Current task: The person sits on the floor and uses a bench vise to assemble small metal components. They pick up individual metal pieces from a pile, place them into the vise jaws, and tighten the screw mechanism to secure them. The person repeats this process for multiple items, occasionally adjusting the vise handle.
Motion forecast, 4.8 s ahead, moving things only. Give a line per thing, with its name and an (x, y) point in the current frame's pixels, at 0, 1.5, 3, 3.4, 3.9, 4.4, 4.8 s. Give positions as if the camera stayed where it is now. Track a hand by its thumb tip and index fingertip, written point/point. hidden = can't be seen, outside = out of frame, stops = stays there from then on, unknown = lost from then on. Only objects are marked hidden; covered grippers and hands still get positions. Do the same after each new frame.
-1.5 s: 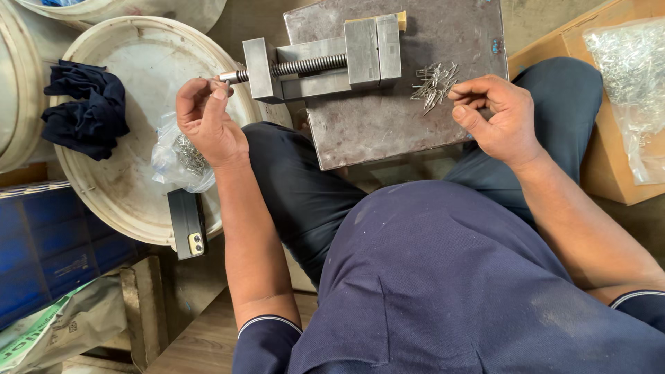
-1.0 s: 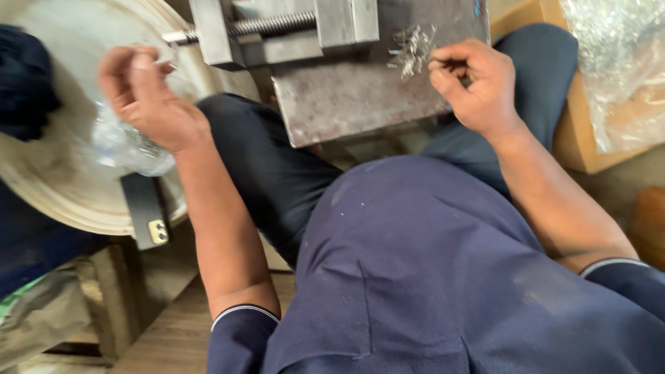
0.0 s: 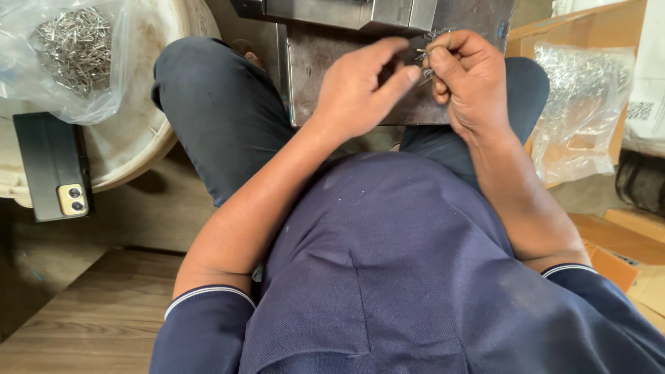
small metal pin: (424, 52) (426, 54) hidden hidden outside stops
small metal pin: hidden hidden (389, 85) (400, 80) (414, 72) outside outside
left hand: (415, 75)/(407, 47) (408, 66)/(402, 68) (367, 35)/(370, 40) (386, 42)/(385, 48) (412, 82)/(411, 85) (398, 62)/(404, 50) (397, 60)/(402, 50)
right hand: (436, 53)/(436, 50) (437, 52)/(442, 47) (404, 92)/(403, 82) (399, 79)/(398, 67) (422, 71)/(422, 66) outside outside

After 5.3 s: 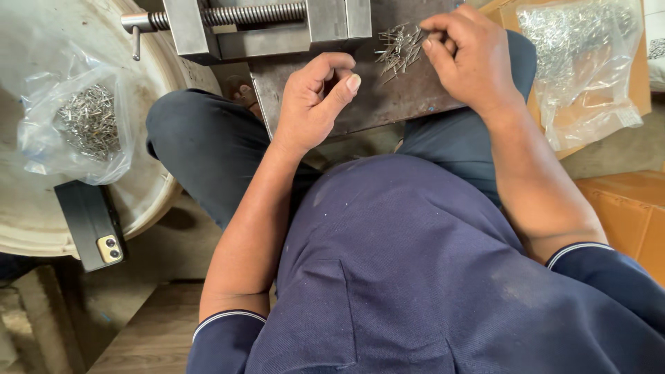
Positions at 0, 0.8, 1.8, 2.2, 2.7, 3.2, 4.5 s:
small metal pin: hidden (384, 55) (371, 65) (366, 62) outside outside hidden
small metal pin: hidden hidden hidden hidden hidden (357, 71) outside
left hand: (357, 81)/(355, 69) (374, 84)/(364, 57) (366, 77)/(363, 71) (358, 74)/(360, 70) (361, 77)/(362, 73) (360, 76)/(362, 69) (364, 84)/(357, 60)
right hand: (432, 44)/(430, 32) (390, 54)/(396, 56) (384, 56)/(382, 47) (374, 63)/(379, 49) outside outside outside

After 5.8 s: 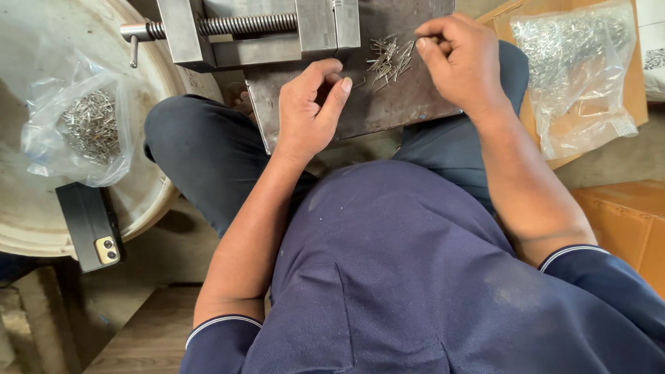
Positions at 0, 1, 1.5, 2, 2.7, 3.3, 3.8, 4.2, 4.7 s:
small metal pin: hidden (361, 77) outside hidden hidden hidden hidden hidden hidden
small metal pin: hidden hidden hidden hidden hidden (360, 54) outside hidden hidden
left hand: (347, 81)/(340, 68) (360, 88)/(359, 85) (350, 78)/(348, 63) (349, 79)/(344, 65) (358, 84)/(352, 69) (355, 81)/(354, 67) (348, 76)/(347, 66) (332, 63)/(335, 66) (334, 65)/(334, 69)
right hand: (426, 44)/(426, 37) (367, 77)/(374, 73) outside outside (407, 37)/(411, 37) (370, 45)/(376, 45) outside (376, 61)/(380, 53) (368, 81)/(369, 75)

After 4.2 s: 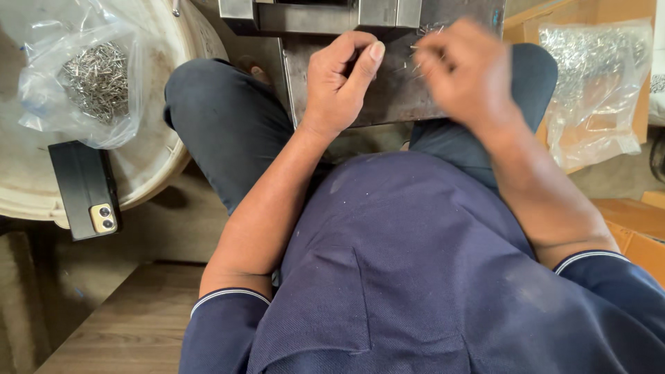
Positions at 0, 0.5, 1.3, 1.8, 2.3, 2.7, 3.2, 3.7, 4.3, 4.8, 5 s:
small metal pin: hidden hidden (395, 72) outside outside outside hidden hidden hidden hidden hidden
left hand: (378, 47)/(377, 51) (379, 50)/(375, 55) (393, 57)/(382, 73) (388, 56)/(383, 71) (391, 57)/(386, 64) (391, 56)/(387, 63) (390, 56)/(384, 63) (396, 61)/(386, 67) (411, 76)/(404, 41) (398, 66)/(396, 65) (395, 62)/(395, 63)
right hand: (418, 53)/(424, 45) (404, 72)/(407, 66) (396, 81)/(404, 71) outside outside outside outside (437, 28)/(441, 26) (417, 53)/(421, 56) (404, 62)/(409, 59) (403, 65)/(406, 62)

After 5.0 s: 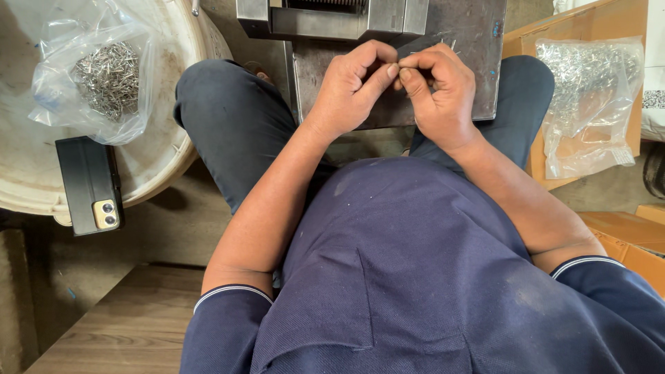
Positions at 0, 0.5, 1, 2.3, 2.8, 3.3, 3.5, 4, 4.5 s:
small metal pin: (398, 66) (400, 68) (427, 6) hidden hidden hidden hidden hidden hidden
small metal pin: hidden hidden hidden (398, 72) (402, 72) (405, 72) (405, 72) (402, 74) (417, 48)
left hand: (395, 67)/(396, 67) (392, 65)/(392, 60) (397, 67)/(395, 54) (388, 60)/(385, 60) (391, 64)/(387, 62) (407, 85)/(409, 83) (405, 86)/(409, 87) (402, 88)/(393, 89) (400, 79)/(394, 75)
right hand: (403, 70)/(406, 67) (410, 71)/(410, 57) (444, 4)/(450, 5) (405, 77)/(406, 73) (401, 73)/(406, 70) (413, 69)/(415, 64) (414, 71)/(414, 64) (405, 76)/(409, 67) (426, 42)/(430, 37)

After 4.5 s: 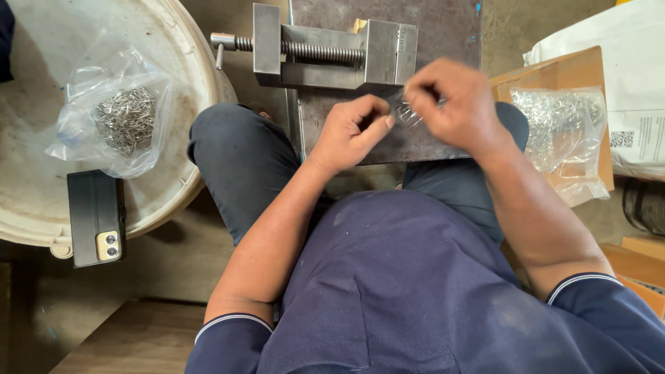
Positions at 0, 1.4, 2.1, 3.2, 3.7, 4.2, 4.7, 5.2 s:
small metal pin: hidden hidden hidden (397, 123) (398, 114) (403, 37) (399, 35) hidden
right hand: (410, 91)/(413, 87) (411, 115)/(414, 112) (407, 133)/(403, 133) (405, 121)/(402, 126) (406, 110)/(409, 106) (415, 36)/(416, 36) (410, 35)/(410, 33) (401, 136)/(403, 132)

